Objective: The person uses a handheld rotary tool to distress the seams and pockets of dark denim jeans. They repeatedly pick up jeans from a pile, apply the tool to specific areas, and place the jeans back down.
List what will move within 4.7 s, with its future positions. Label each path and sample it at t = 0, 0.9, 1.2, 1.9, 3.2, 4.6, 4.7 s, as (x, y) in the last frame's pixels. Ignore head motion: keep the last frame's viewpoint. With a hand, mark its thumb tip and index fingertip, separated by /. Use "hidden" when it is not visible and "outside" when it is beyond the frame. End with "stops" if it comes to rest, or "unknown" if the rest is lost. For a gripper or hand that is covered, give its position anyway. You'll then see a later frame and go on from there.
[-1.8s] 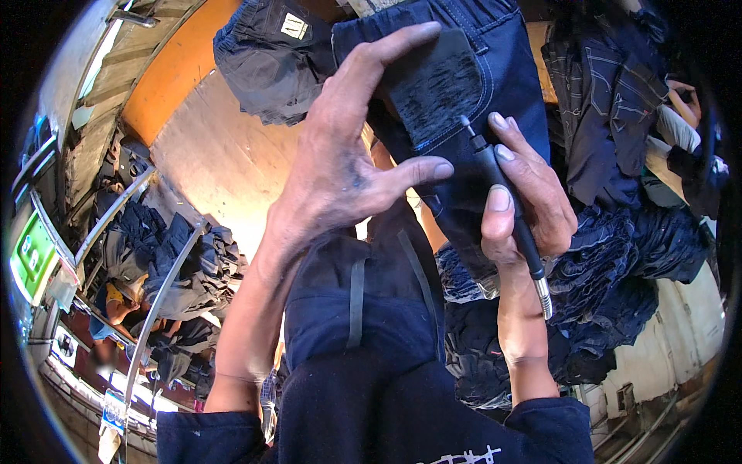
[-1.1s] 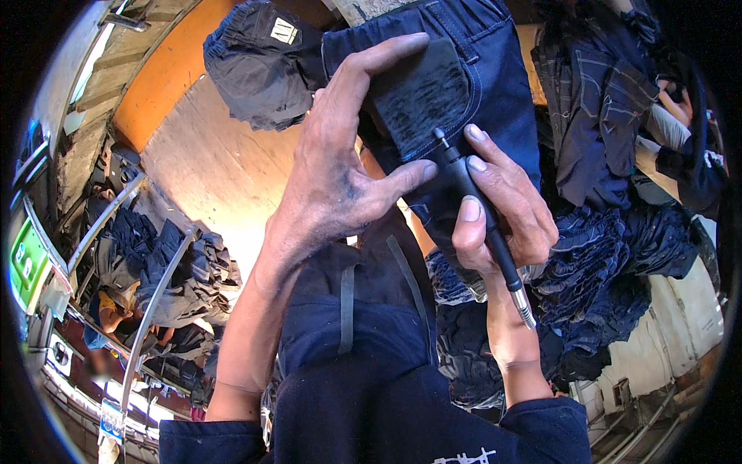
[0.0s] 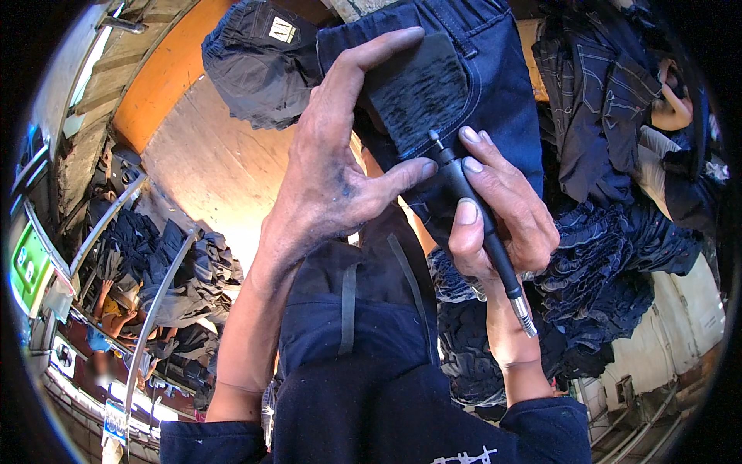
black rotary tool handpiece: (480, 223) (507, 195) (506, 198) (502, 204) (479, 223) (460, 204) (438, 176)
dark denim shorts with white logo: (493, 107) (491, 102) (492, 103) (491, 104) (489, 114) (413, 44) (402, 27)
left hand: (429, 170)/(407, 42) (441, 157)/(403, 42) (444, 156)/(401, 39) (440, 155)/(407, 42) (426, 175)/(404, 43) outside outside
right hand: (465, 193)/(470, 159) (491, 167)/(497, 133) (491, 168)/(497, 135) (486, 174)/(494, 139) (461, 190)/(469, 157) (420, 162)/(464, 153) (401, 139)/(433, 123)

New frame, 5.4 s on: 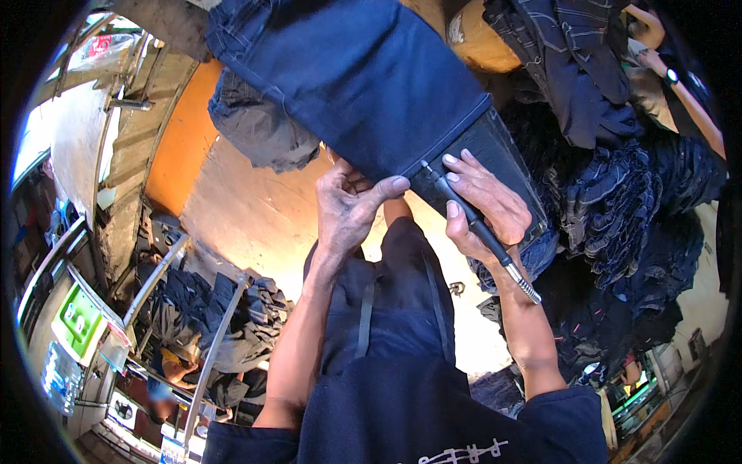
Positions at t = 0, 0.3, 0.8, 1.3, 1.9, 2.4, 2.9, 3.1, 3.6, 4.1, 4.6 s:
black rotary tool handpiece: (474, 223) (466, 231) (466, 230) (474, 222) (470, 226) (477, 223) (472, 223) (476, 219) (485, 212) (493, 204) (500, 198)
dark denim shorts with white logo: (359, 81) (364, 87) stops
left hand: (402, 179)/(387, 160) (398, 181)/(384, 161) (401, 182)/(385, 162) (401, 183)/(385, 160) (399, 187)/(389, 171) (387, 170)/(384, 153) stops
right hand: (454, 195)/(454, 179) (441, 206)/(439, 189) (442, 205)/(442, 186) (454, 196)/(455, 174) (452, 200)/(453, 178) (455, 200)/(453, 180) (450, 201)/(447, 181) (452, 197)/(451, 178) (467, 188)/(466, 165) (478, 179)/(480, 154) (485, 171)/(489, 146)

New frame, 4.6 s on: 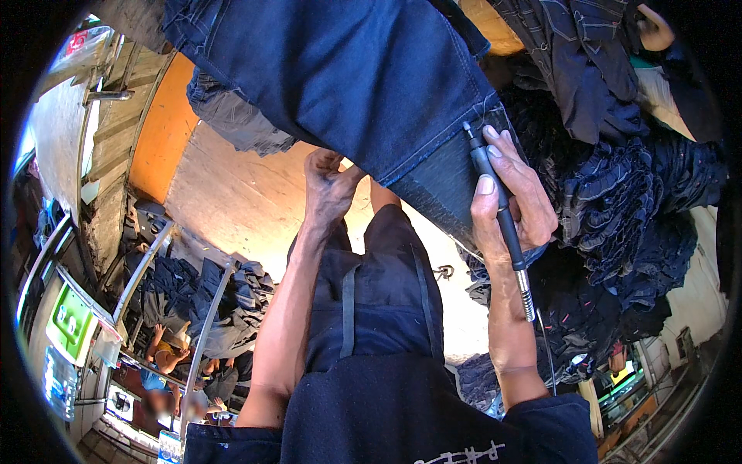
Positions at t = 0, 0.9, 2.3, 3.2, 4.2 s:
black rotary tool handpiece: (500, 209) (467, 237) (476, 246) (542, 201) (413, 196)
dark denim shorts with white logo: (348, 72) (352, 75) (378, 79) (408, 112) (386, 90)
left hand: (371, 164)/(368, 144) (372, 159)/(367, 142) (334, 127)/(320, 138) (405, 138)/(424, 82) (357, 145)/(347, 24)
right hand: (485, 176)/(490, 146) (442, 210)/(441, 187) (462, 220)/(467, 222) (499, 164)/(537, 145) (390, 166)/(385, 135)

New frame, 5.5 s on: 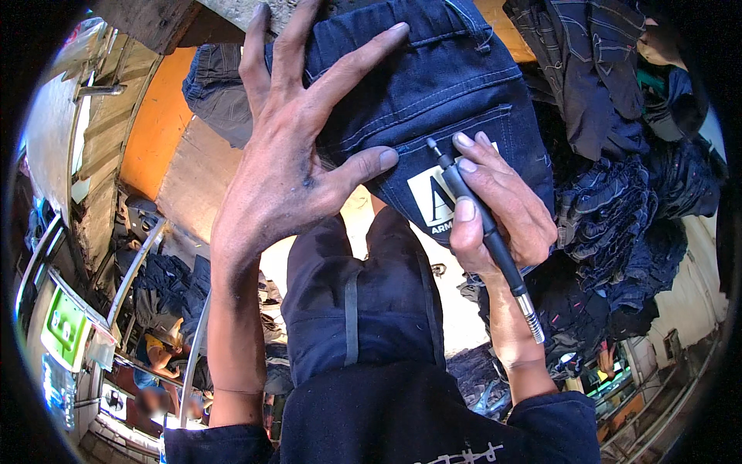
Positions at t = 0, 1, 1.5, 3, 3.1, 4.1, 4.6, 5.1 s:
black rotary tool handpiece: (483, 229) (521, 217) (512, 217) (529, 249) (532, 254) (521, 252) (464, 212) (452, 210)
dark denim shorts with white logo: (435, 122) (435, 118) (455, 122) (450, 169) (463, 182) (448, 121) (429, 98) hidden
left hand: (399, 183)/(411, 62) (401, 165)/(462, 62) (377, 170)/(466, 98) (284, 94)/(255, 67) (299, 107)/(271, 82) (386, 156)/(428, 86) (361, 164)/(432, 52) unknown
right hand: (466, 194)/(465, 158) (508, 182)/(514, 148) (496, 183)/(495, 147) (533, 227)/(545, 226) (538, 234)/(549, 232) (500, 219)/(501, 195) (422, 177)/(418, 145) (416, 180)/(406, 151)

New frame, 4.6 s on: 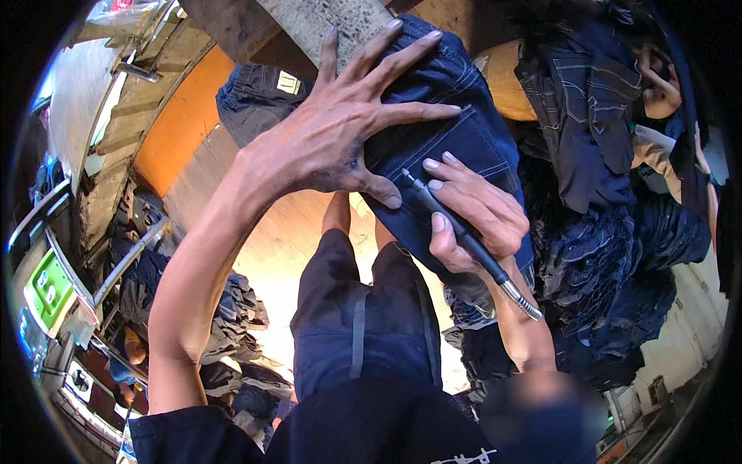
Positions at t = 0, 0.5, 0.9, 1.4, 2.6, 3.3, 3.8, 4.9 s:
black rotary tool handpiece: (464, 238) (455, 235) (458, 233) (451, 236) (483, 211) (499, 200) (503, 190) (526, 269)
right hand: (435, 209)/(435, 185) (431, 211)/(426, 189) (435, 207)/(432, 183) (430, 213)/(423, 189) (462, 185)/(460, 157) (477, 173)/(475, 145) (484, 166)/(483, 136) (528, 230)/(541, 226)

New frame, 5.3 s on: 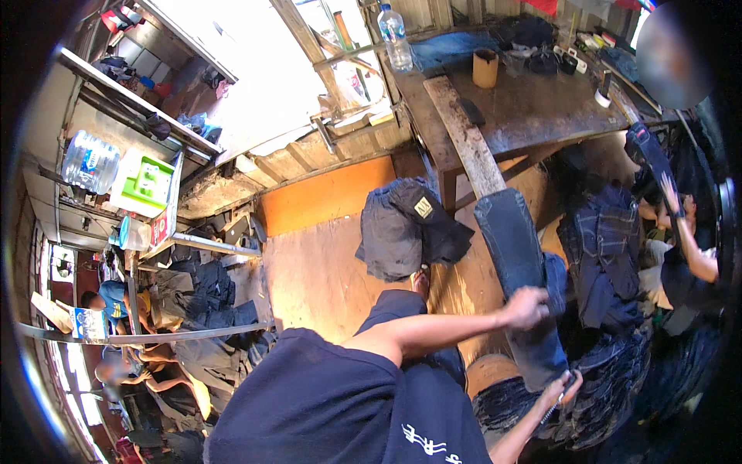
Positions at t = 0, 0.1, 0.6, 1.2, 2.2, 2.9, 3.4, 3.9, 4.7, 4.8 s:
black rotary tool handpiece: (559, 398) (559, 426) (448, 365) (444, 437) (507, 433) (506, 279) (527, 293) (533, 303) (505, 229) (514, 230)
black square backing pad: (471, 113) (471, 113) (471, 113) (471, 113) (471, 113) (471, 113) (471, 113) (471, 113) (483, 157) (493, 186)
dark denim shorts with white logo: (543, 331) (544, 377) (431, 297) (421, 219) stops
dark denim shorts: hidden hidden (511, 412) (511, 412) (529, 416) (530, 303) (509, 258) (503, 254) (512, 266) (515, 265)
left hand: (541, 311)/(544, 302) (535, 369)/(538, 364) (416, 266)/(432, 255) (353, 288)/(358, 281) (513, 398)/(532, 388) (530, 230)/(540, 235) (513, 272)/(533, 251) (475, 160)/(481, 139) (479, 147)/(477, 137) (491, 180)/(492, 166)
right hand: (571, 372)/(577, 370) (570, 407)/(576, 406) (450, 343)/(457, 342) (463, 422)/(464, 424) (516, 422)/(524, 427) (509, 266)/(522, 268) (524, 278)/(536, 276) (530, 279)/(547, 281) (508, 227)/(523, 222) (512, 227)/(528, 223)

